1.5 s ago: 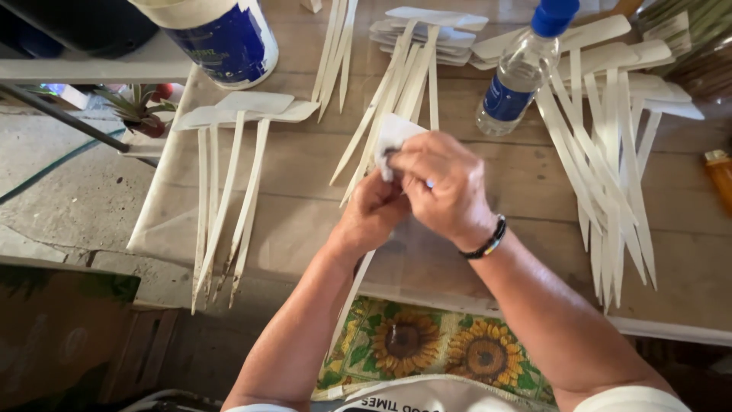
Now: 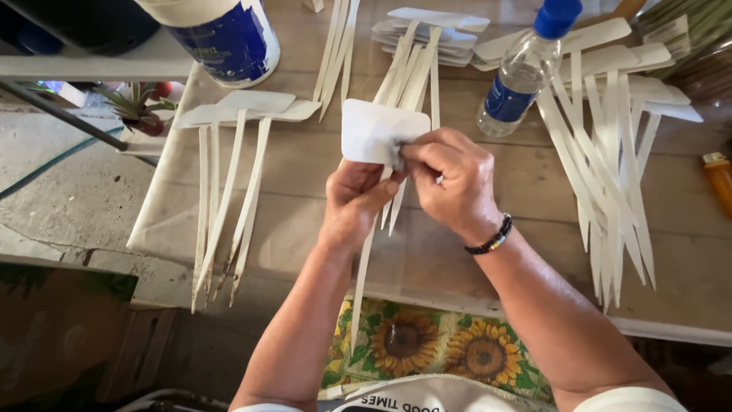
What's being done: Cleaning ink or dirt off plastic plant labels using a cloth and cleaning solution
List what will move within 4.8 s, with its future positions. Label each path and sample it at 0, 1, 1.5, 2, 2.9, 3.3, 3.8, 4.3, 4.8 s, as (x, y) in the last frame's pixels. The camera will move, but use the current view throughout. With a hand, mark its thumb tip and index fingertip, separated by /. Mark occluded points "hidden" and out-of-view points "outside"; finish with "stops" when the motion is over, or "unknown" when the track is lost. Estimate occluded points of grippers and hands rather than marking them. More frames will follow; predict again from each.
small stained white cloth: (397, 152) (389, 156) (439, 113) (459, 103) (443, 108) (414, 129) (416, 132) (418, 132) (394, 141)
white T-shaped plant label: (383, 135) (398, 134) (404, 144) (421, 9) (425, 14) stops
white T-shaped plant label: (253, 103) (253, 103) (253, 103) (253, 103) (255, 69) (403, 138) (411, 158) (417, 163) (398, 152)
left hand: (397, 186)/(391, 151) (410, 203)/(403, 185) (417, 199)/(411, 154) (423, 22)/(401, 37) (273, 134)/(259, 98) (409, 221)/(422, 166) (429, 204)/(437, 166) (433, 209)/(440, 177) (419, 197)/(421, 162)
right hand: (409, 153)/(401, 159) (406, 154)/(395, 160) (449, 119)/(442, 120) (461, 115)/(460, 110) (448, 119)/(445, 119) (418, 137)/(416, 129) (431, 136)/(418, 141) (430, 136)/(416, 142) (418, 152)/(406, 157)

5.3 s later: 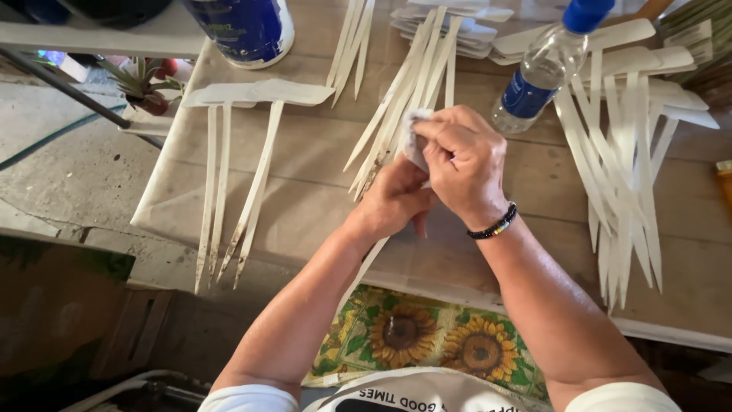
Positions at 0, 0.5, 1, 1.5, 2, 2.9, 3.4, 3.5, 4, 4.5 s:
small stained white cloth: (414, 126) (439, 125) (412, 125) (437, 128) (421, 122) (442, 116) (414, 128) (434, 123) (412, 134) (437, 113)
white T-shaped plant label: (415, 144) (398, 125) (411, 142) (396, 121) (402, 131) (411, 131) (402, 129) (405, 127) (398, 121) (404, 124)
left hand: (436, 196)/(447, 171) (409, 172)/(407, 132) (428, 196)/(438, 174) (407, 172)/(406, 135) (422, 185)/(430, 154) (425, 181)/(430, 158) (419, 184)/(423, 163) (417, 182)/(423, 154) (409, 177)/(414, 148) (413, 178)/(419, 145)
right hand: (428, 126)/(414, 132) (444, 129)/(437, 130) (430, 133)/(413, 138) (443, 132)/(435, 137) (430, 130)/(423, 127) (446, 121)/(439, 126) (425, 137)/(418, 144) (437, 121)/(433, 128) (422, 136)/(416, 146) (445, 117)/(439, 121)

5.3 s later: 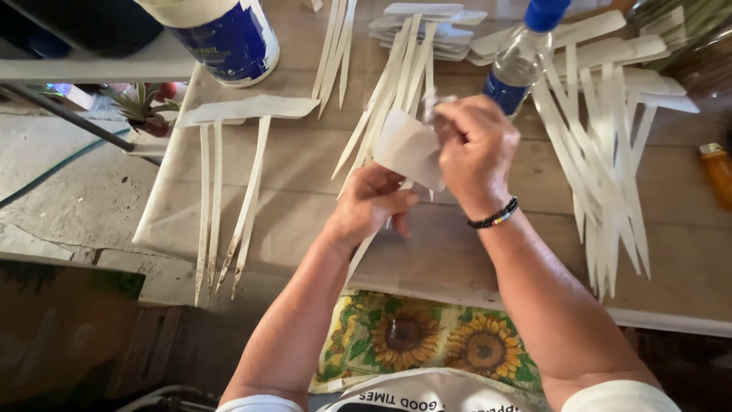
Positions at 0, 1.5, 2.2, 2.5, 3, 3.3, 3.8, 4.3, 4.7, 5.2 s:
small stained white cloth: (433, 106) (425, 109) (412, 111) (392, 147) (397, 133) (383, 156) (420, 144) (355, 234) (359, 278) (406, 280)
white T-shaped plant label: (408, 150) (392, 19) stops
white T-shaped plant label: (276, 106) (268, 102) (399, 127) (399, 150) (408, 158) (395, 147) (415, 171) (407, 213) (400, 250) (430, 263)
left hand: (417, 199)/(420, 176) (260, 141)/(254, 138) (400, 204)/(409, 137) (428, 191)/(431, 179) (429, 198)/(435, 190) (424, 195)/(428, 186) (423, 215)/(430, 206) (415, 270)/(417, 259) (407, 308)/(398, 303) (441, 329)/(430, 317)
right hand: (444, 115)/(437, 115) (431, 117)/(429, 114) (418, 123)/(417, 123) (397, 149)/(393, 151) (411, 135)/(400, 140) (398, 151)/(389, 163) (432, 146)/(424, 156) (381, 245)/(364, 249) (378, 281)/(365, 297) (423, 287)/(400, 300)

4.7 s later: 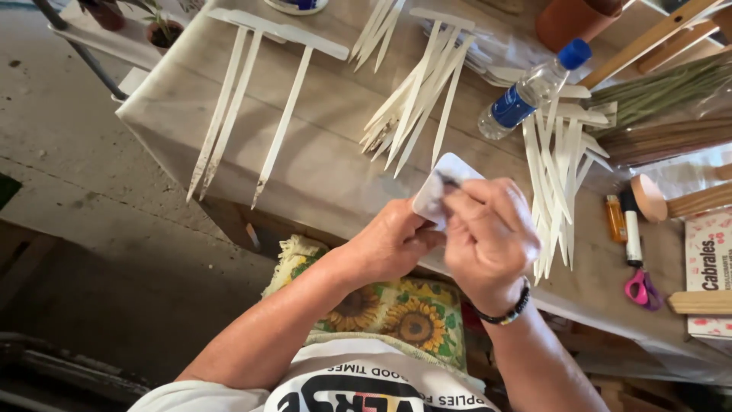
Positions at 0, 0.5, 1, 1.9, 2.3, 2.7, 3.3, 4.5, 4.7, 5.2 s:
small stained white cloth: (441, 187) (499, 187) (493, 227) (521, 220) (498, 242) (498, 248) (499, 253) (495, 227) (530, 188) (498, 200)
white T-shaped plant label: (443, 190) (470, 206) (470, 202) (490, 209) (472, 205) (485, 213) (477, 211) (460, 212) (456, 207) (453, 111)
left hand: (441, 236)/(435, 230) (469, 256)/(462, 245) (450, 251)/(454, 250) (494, 244)/(503, 243) (451, 251)/(450, 252) (468, 254)/(461, 268) (464, 253)/(466, 259) (442, 251)/(438, 259) (448, 246)/(468, 215) (464, 166)/(458, 135)
right hand: (459, 191)/(441, 203) (510, 195)/(488, 203) (518, 230)/(499, 239) (534, 230)/(522, 236) (520, 237)/(503, 247) (521, 248)/(498, 255) (518, 251)/(495, 260) (512, 234)/(491, 238) (539, 203)/(531, 208) (494, 204)/(504, 198)

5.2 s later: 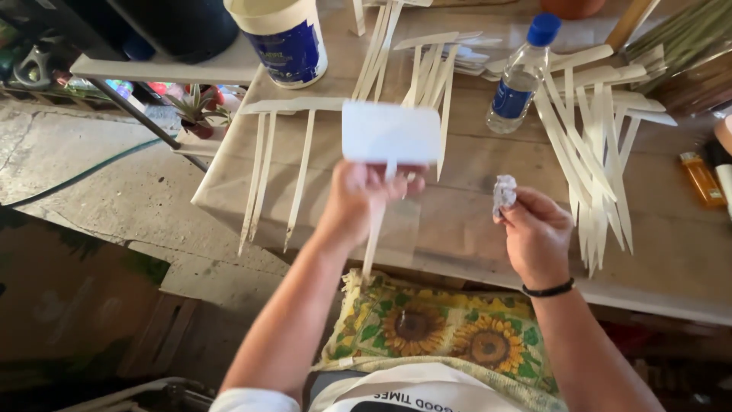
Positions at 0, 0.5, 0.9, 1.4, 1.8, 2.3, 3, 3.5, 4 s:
small stained white cloth: (503, 196) (497, 200) (490, 200) (488, 201) (499, 200) (426, 229) (444, 206) (492, 195) (473, 188)
white T-shaped plant label: (391, 134) (442, 27) (419, 42) stops
white T-shaped plant label: (317, 104) (317, 104) (313, 103) (334, 80) (398, 162) (458, 205) (444, 213) (456, 216) (451, 218)
left hand: (418, 179)/(407, 152) (443, 48)/(435, 40) (309, 92)/(314, 92) (335, 124)/(332, 108) (397, 211)/(393, 193) (449, 258)/(453, 263) (447, 267)/(460, 265) (457, 256)/(474, 237) (457, 261)/(474, 256)
right hand: (502, 201)/(509, 193) (495, 215)/(500, 202) (493, 214)/(498, 201) (487, 210)/(492, 204) (497, 209)/(502, 201) (445, 230)/(435, 236) (460, 207)/(451, 215) (499, 205)/(492, 208) (483, 196)/(476, 201)

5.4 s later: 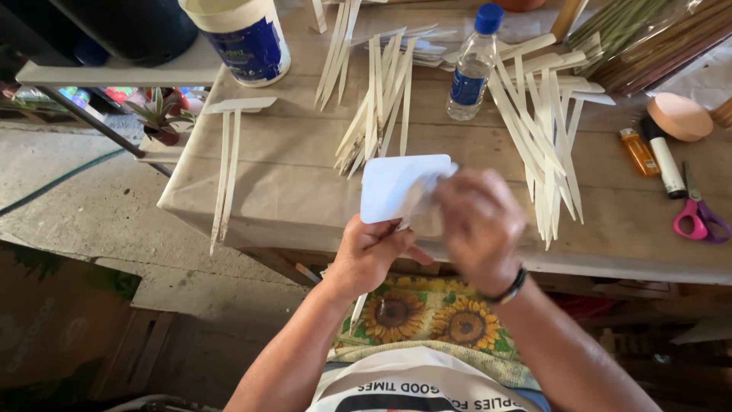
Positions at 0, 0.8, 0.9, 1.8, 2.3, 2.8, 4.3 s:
small stained white cloth: (429, 187) (412, 199) (427, 187) (422, 176) (452, 135) (441, 138) (437, 143)
white T-shaped plant label: (403, 189) (402, 189) (406, 194) (396, 193) (354, 55) (402, 15) (391, 28)
left hand: (410, 235)/(425, 216) (413, 234)/(422, 226) (420, 234)/(432, 220) (407, 236)/(414, 236) (366, 86)/(362, 80) (396, 31)/(386, 37) (240, 126)/(235, 126)
right hand: (445, 193)/(437, 197) (426, 197)/(418, 208) (438, 185)/(431, 194) (431, 183)/(424, 189) (455, 148)/(455, 141) (447, 147)/(443, 141) (439, 149)/(439, 148)

